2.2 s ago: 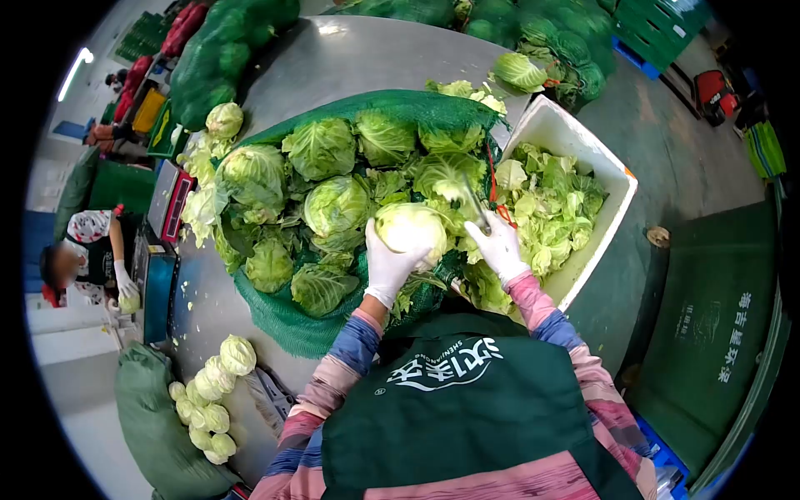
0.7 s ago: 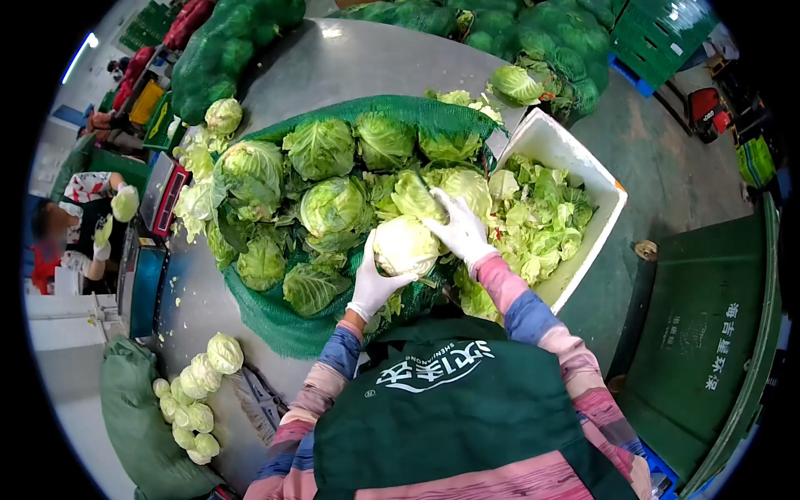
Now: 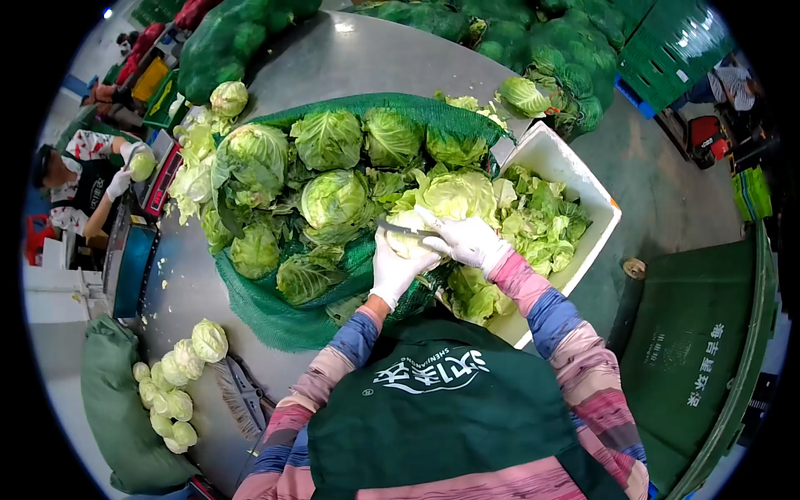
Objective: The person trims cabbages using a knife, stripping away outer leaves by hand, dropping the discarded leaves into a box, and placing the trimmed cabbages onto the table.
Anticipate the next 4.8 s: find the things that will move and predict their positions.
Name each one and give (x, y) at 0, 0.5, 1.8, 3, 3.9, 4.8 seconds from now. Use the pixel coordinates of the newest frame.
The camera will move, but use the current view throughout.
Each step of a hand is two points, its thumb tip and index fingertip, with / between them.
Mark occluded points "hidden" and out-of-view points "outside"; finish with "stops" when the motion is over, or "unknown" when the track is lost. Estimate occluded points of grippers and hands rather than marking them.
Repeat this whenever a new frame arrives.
knife with wooden handle: (410, 231) (415, 208) (438, 168) (429, 203) (459, 216) (456, 235)
pale cabbage: (410, 236) (408, 232) (412, 237) (386, 248) (407, 240) (210, 297)
left hand: (436, 256)/(392, 222) (417, 237)/(381, 217) (426, 265)/(385, 220) (379, 262)/(370, 235) (409, 277)/(378, 213) (197, 321)/(217, 286)
right hand: (427, 242)/(421, 203) (429, 222)/(421, 191) (443, 169)/(445, 167) (421, 217)/(434, 221) (450, 222)/(441, 245) (440, 248)/(431, 252)

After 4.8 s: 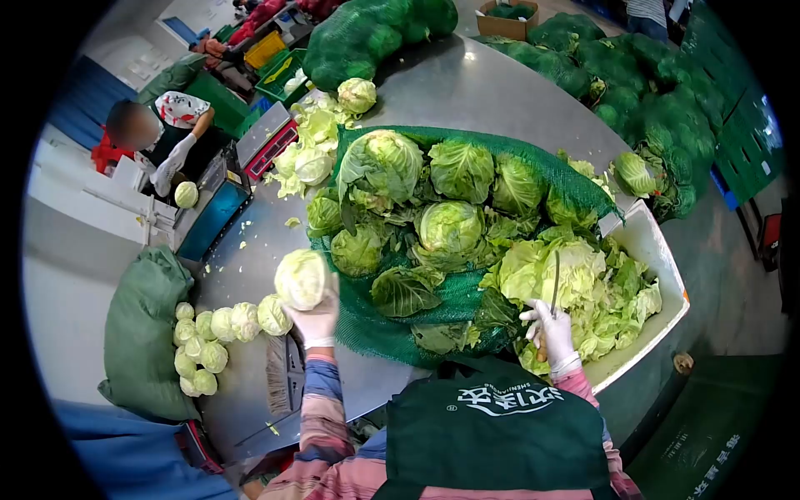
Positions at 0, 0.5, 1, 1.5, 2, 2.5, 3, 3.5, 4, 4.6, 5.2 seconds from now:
knife with wooden handle: (555, 294) (524, 304) (527, 288) (529, 268) (542, 259) (576, 281) (507, 286) (504, 283) hidden hidden hidden
pale cabbage: (302, 279) (299, 194) stops
green cabbage: (450, 229) (450, 229) (464, 256) (483, 272) (506, 266) (484, 276) (475, 272) (473, 269) (489, 268) (506, 269) (512, 282)
left hand: (279, 295)/(311, 270) (362, 220)/(378, 218) (467, 272)/(436, 240) (476, 288)/(457, 251) (511, 296)/(488, 234) (485, 309)/(463, 264) (484, 273)/(470, 257) (479, 271)/(466, 256) (494, 284)/(486, 256) (507, 291)/(500, 267) (516, 287)/(501, 254)
right hand: (539, 302)/(528, 303) (515, 306)/(520, 299) (606, 296)/(604, 296) (509, 269)/(526, 250) (535, 271)/(542, 270) (569, 284)/(579, 272) (504, 296)/(507, 298) (507, 281)/(504, 297) (510, 287)/(511, 285) (534, 308)/(547, 272) (558, 290)/(578, 267)

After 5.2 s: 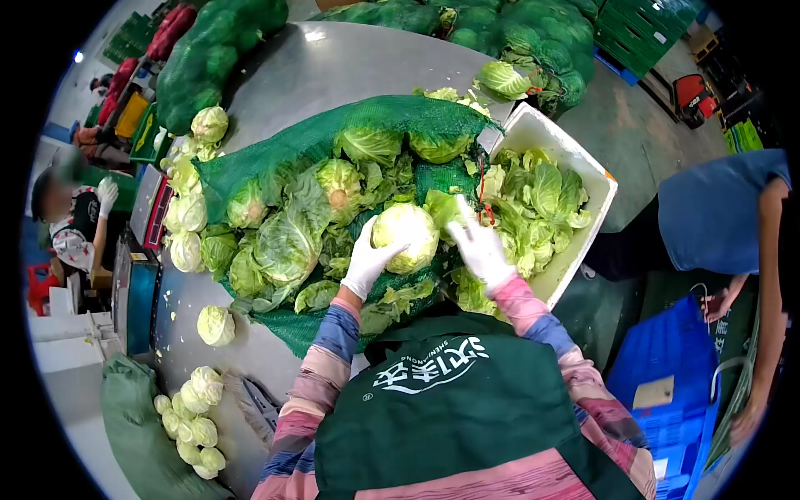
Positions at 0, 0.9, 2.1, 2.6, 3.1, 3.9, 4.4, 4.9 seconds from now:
knife with wooden handle: hidden hidden hidden (485, 192) (410, 210) (426, 217) (421, 204) (413, 202)
green cabbage: (405, 237) (390, 229) (400, 234) (379, 240) (395, 221) (398, 228) (393, 229) (401, 227)
left hand: (405, 242)/(381, 216) (387, 235)/(374, 233) (411, 246)/(372, 228) (361, 255)/(357, 244) (411, 245)/(364, 202) (410, 259)/(370, 206) (403, 254)/(363, 210) (418, 255)/(376, 211)
right hand: (449, 227)/(464, 195) (412, 229)/(440, 195) (421, 213)/(431, 218) (480, 209)/(491, 191) (414, 220)/(419, 195) (413, 235)/(436, 184) (408, 222)/(425, 197) (403, 228)/(426, 197)

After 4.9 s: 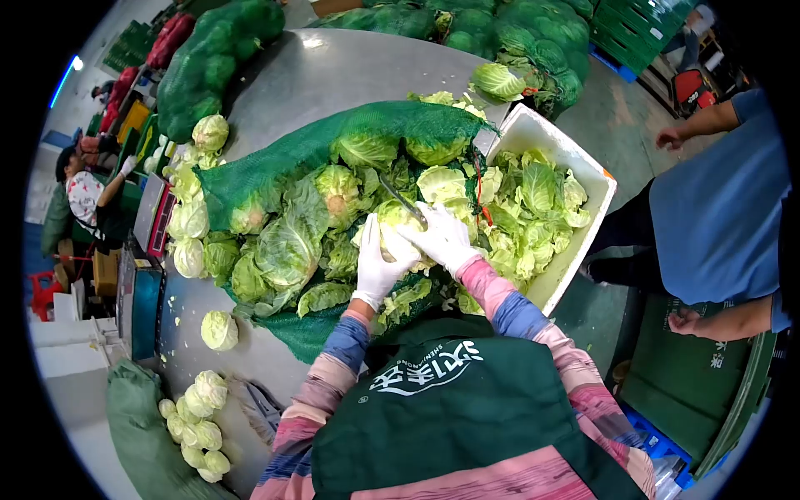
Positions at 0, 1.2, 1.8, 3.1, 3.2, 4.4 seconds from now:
knife with wooden handle: (409, 206) (432, 197) (463, 209) (430, 202) (428, 201) (414, 227)
green cabbage: (398, 231) (403, 233) (415, 233) (399, 238) (399, 238) (401, 248)
left hand: (415, 258)/(373, 216) (414, 263)/(367, 230) (428, 259)/(386, 214) (415, 262)/(371, 228) (414, 262)/(370, 228) (417, 277)/(376, 232)
right hand: (400, 232)/(422, 201) (430, 223)/(437, 209) (449, 218)/(477, 185) (415, 228)/(459, 184) (419, 225)/(458, 187) (419, 252)/(430, 214)

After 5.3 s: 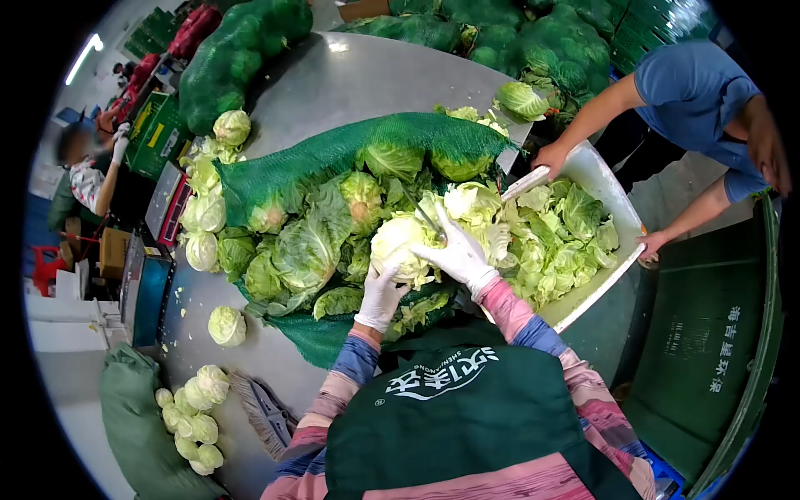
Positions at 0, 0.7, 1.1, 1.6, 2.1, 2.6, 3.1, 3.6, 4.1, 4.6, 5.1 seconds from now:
knife with wooden handle: (426, 219) (365, 171) (391, 201) (324, 243) (464, 184) (434, 267) hidden hidden hidden hidden (413, 214)
green cabbage: (404, 249) (334, 214) (350, 236) (328, 240) (295, 253) (255, 351) (155, 370) stops
large leafy cabbage: (306, 254) (306, 254) (306, 254) (306, 254) (306, 254) (306, 254) (306, 254) (321, 260) (360, 274) (365, 266) (344, 280)
left hand: (394, 265)/(390, 246) (279, 240)/(337, 212) (303, 247)/(349, 223) (293, 265)/(322, 232) (256, 278)/(287, 238) (223, 367)/(237, 345) (211, 269)/(211, 256) (310, 257)/(288, 245) (365, 280)/(334, 248) (395, 299)/(361, 252) (350, 300)/(311, 269)
right hand: (421, 243)/(444, 197) (361, 188)/(352, 189) (382, 222)/(393, 237) (349, 263)/(348, 210) (470, 175)/(459, 167) (421, 244)/(415, 247) (367, 274)/(372, 265) (332, 271)/(350, 233) (366, 258)/(386, 229) (363, 253)/(370, 217) (413, 244)/(433, 198)

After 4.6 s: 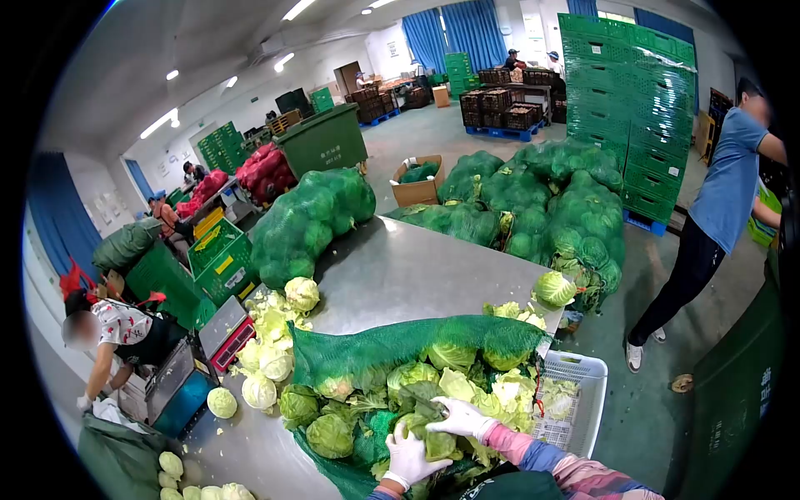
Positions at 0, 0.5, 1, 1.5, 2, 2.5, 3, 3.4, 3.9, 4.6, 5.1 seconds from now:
knife with wooden handle: hidden (467, 398) (441, 436) (441, 441) (445, 440) hidden hidden hidden hidden hidden hidden
large leafy cabbage: (425, 437) (402, 447) (412, 447) (409, 442) (405, 440) (409, 444) (412, 438) (416, 436) (415, 443) (450, 432) (439, 433)
left hand: (452, 463)/(426, 428) (410, 463)/(378, 436) (423, 453)/(383, 430) (421, 446)/(384, 430) (422, 446)/(384, 429) (421, 451)/(386, 430) (423, 448)/(389, 425) (430, 444)/(398, 421) (422, 449)/(388, 428) (452, 433)/(427, 423) (425, 436)/(422, 427)
right hand: (427, 428)/(433, 401) (467, 422)/(484, 385) (446, 445)/(450, 437) (441, 454)/(447, 451) (444, 448)/(452, 447) (451, 462)/(456, 461) (446, 462)/(449, 452) (447, 456)/(450, 449) (449, 456)/(455, 436) (485, 448)/(489, 418) (545, 416)/(567, 394)

